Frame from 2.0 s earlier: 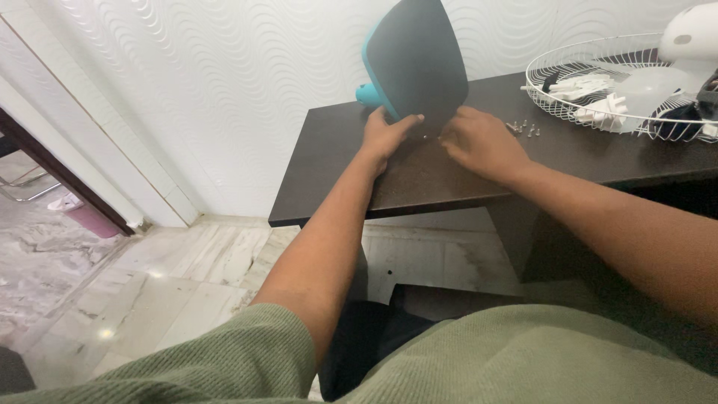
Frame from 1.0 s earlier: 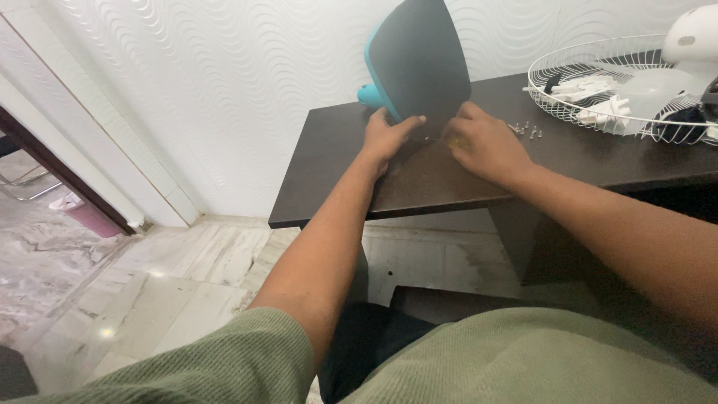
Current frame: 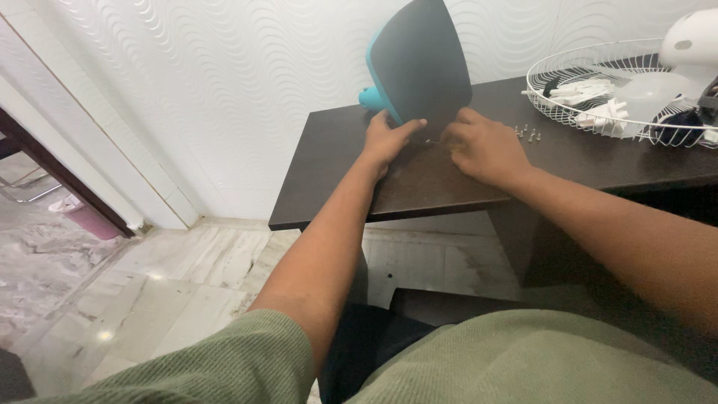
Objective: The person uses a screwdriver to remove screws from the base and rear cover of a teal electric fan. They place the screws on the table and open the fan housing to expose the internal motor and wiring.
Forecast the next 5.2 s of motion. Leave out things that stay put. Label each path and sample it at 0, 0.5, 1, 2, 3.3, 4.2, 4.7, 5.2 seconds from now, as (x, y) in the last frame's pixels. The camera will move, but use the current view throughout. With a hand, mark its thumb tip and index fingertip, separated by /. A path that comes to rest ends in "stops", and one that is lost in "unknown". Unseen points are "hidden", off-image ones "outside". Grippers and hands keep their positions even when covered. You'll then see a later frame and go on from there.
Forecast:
teal fan base housing: (376, 80) (374, 80) (377, 83) (386, 82) (388, 84) (391, 83) (429, 70) (447, 81)
black base cover plate: (421, 66) (418, 66) (421, 70) (431, 71) (433, 75) (435, 73) (466, 74) (473, 88)
yellow-handled screwdriver: (451, 144) (451, 146) (449, 135) (480, 111) (530, 132) (538, 123) (539, 72) (534, 41)
left hand: (421, 121)/(407, 114) (420, 120)/(406, 111) (423, 122)/(409, 118) (428, 124)/(412, 117) (427, 123)/(400, 117) (426, 119)/(397, 120) (433, 134)/(408, 106) (397, 91)/(403, 100)
right hand: (453, 150)/(444, 142) (447, 153)/(449, 141) (445, 149)/(454, 136) (465, 129)/(469, 124) (521, 146)/(519, 137) (533, 137)/(520, 131) (516, 89)/(528, 43) (509, 60)/(510, 18)

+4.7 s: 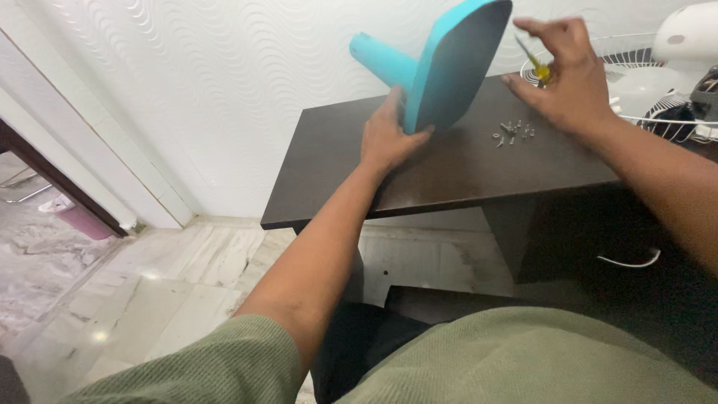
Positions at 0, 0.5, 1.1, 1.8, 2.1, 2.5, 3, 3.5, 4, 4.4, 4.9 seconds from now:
teal fan base housing: (426, 65) (444, 76) (411, 98) (345, 72) (315, 71) (353, 68) (424, 74) (413, 68) (422, 57) (405, 67) (410, 78)
black base cover plate: (463, 67) (470, 81) (442, 102) (442, 108) (432, 125) (434, 154) stops
yellow-handled screwdriver: (537, 66) (532, 34) (502, 55) (509, 89) (466, 130) (475, 125) (526, 83) (508, 44) (491, 88) (481, 116) (451, 128)
left hand: (431, 130)/(406, 102) (394, 86)/(400, 96) (380, 89)/(400, 103) (321, 87)/(354, 77) (318, 95)/(336, 80) (344, 94)/(367, 87) (383, 102)/(401, 112) (340, 95)/(374, 88) (410, 114)/(401, 103) (387, 112)/(383, 98) (398, 116)/(389, 100)
right hand: (515, 84)/(526, 37) (508, 54)/(508, 11) (474, 69)/(488, 54) (499, 98)/(496, 95) (458, 151)/(460, 139) (453, 132)/(460, 125) (491, 79)/(532, 26) (476, 40)/(476, 40) (454, 96)/(459, 100) (480, 104)/(481, 104) (448, 136)/(440, 119)

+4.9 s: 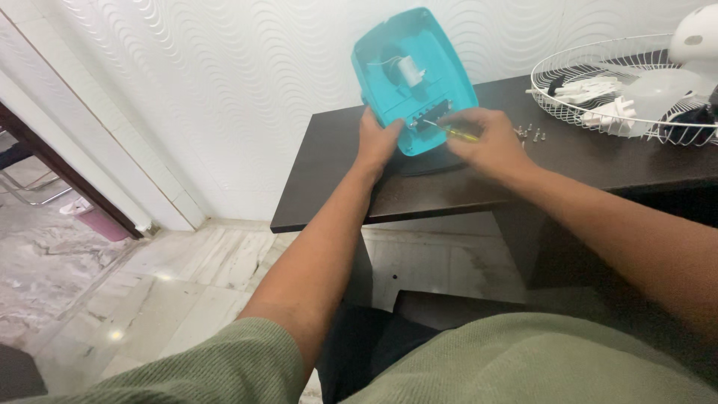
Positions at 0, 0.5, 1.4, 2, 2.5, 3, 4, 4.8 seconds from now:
left hand: (400, 119)/(391, 103) (410, 122)/(395, 94) (413, 128)/(396, 90) (414, 124)/(397, 87) (413, 125)/(397, 89) stops
right hand: (450, 139)/(442, 122) (444, 136)/(441, 128) (443, 133)/(452, 130) (442, 141)/(443, 130) (445, 131)/(453, 130) (442, 139)/(448, 123) (441, 140)/(446, 132) (444, 124)/(451, 122)

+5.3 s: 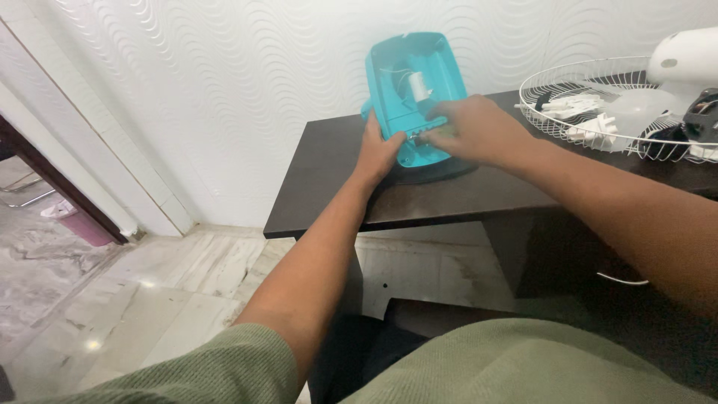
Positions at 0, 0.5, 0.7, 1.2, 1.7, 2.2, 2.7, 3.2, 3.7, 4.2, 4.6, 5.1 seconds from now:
right hand: (425, 136)/(432, 119) (430, 138)/(428, 125) (433, 127)/(448, 128) (428, 134)/(442, 126) (428, 136)/(441, 120) (429, 131)/(446, 126) (431, 135)/(449, 131) (430, 135)/(440, 132) stops

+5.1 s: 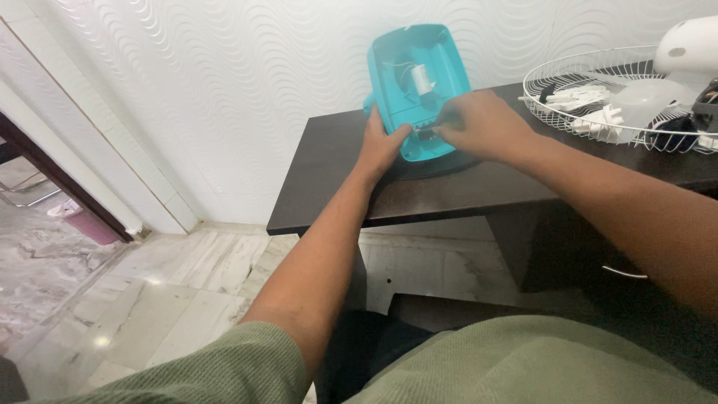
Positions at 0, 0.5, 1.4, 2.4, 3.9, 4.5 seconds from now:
yellow-handled screwdriver: (447, 126) (450, 129) (449, 123) (427, 135) (502, 97) (472, 121)
left hand: (408, 125)/(394, 97) (408, 125)/(394, 99) (405, 111)/(389, 100) (398, 107)/(391, 105) (373, 103)/(355, 95) (431, 131)/(434, 110)
right hand: (436, 132)/(440, 123) (439, 136)/(443, 124) (444, 126)/(445, 109) (426, 141)/(431, 132) (496, 113)/(505, 94) (467, 127)/(466, 114)

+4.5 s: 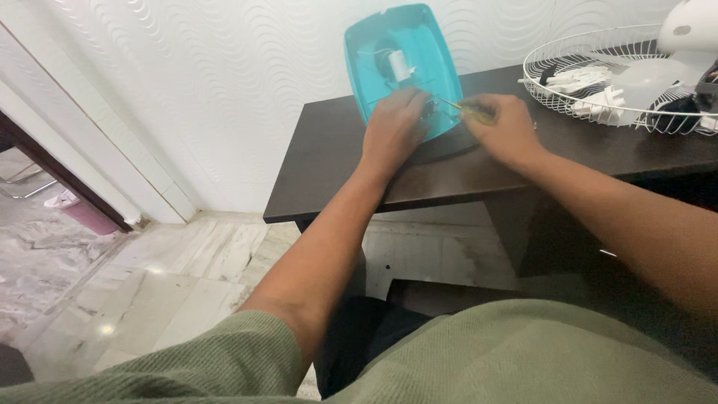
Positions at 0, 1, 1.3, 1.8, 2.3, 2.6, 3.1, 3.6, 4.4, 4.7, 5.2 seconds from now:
yellow-handled screwdriver: (469, 110) (469, 117) (466, 122) (464, 121) (459, 121) (456, 121) (462, 121) (463, 124) (464, 123) (459, 125) (465, 122)
left hand: (428, 121)/(430, 100) (419, 118)/(430, 113) stops
right hand: (464, 116)/(463, 103) (460, 121)/(459, 109) (456, 123)/(458, 115) (457, 128)/(455, 118) (458, 133)/(453, 122) (465, 134)/(452, 121) (457, 122)/(474, 123) (454, 132)/(455, 120) (465, 131)/(458, 119) (449, 135)/(454, 126) (455, 126)/(459, 120)

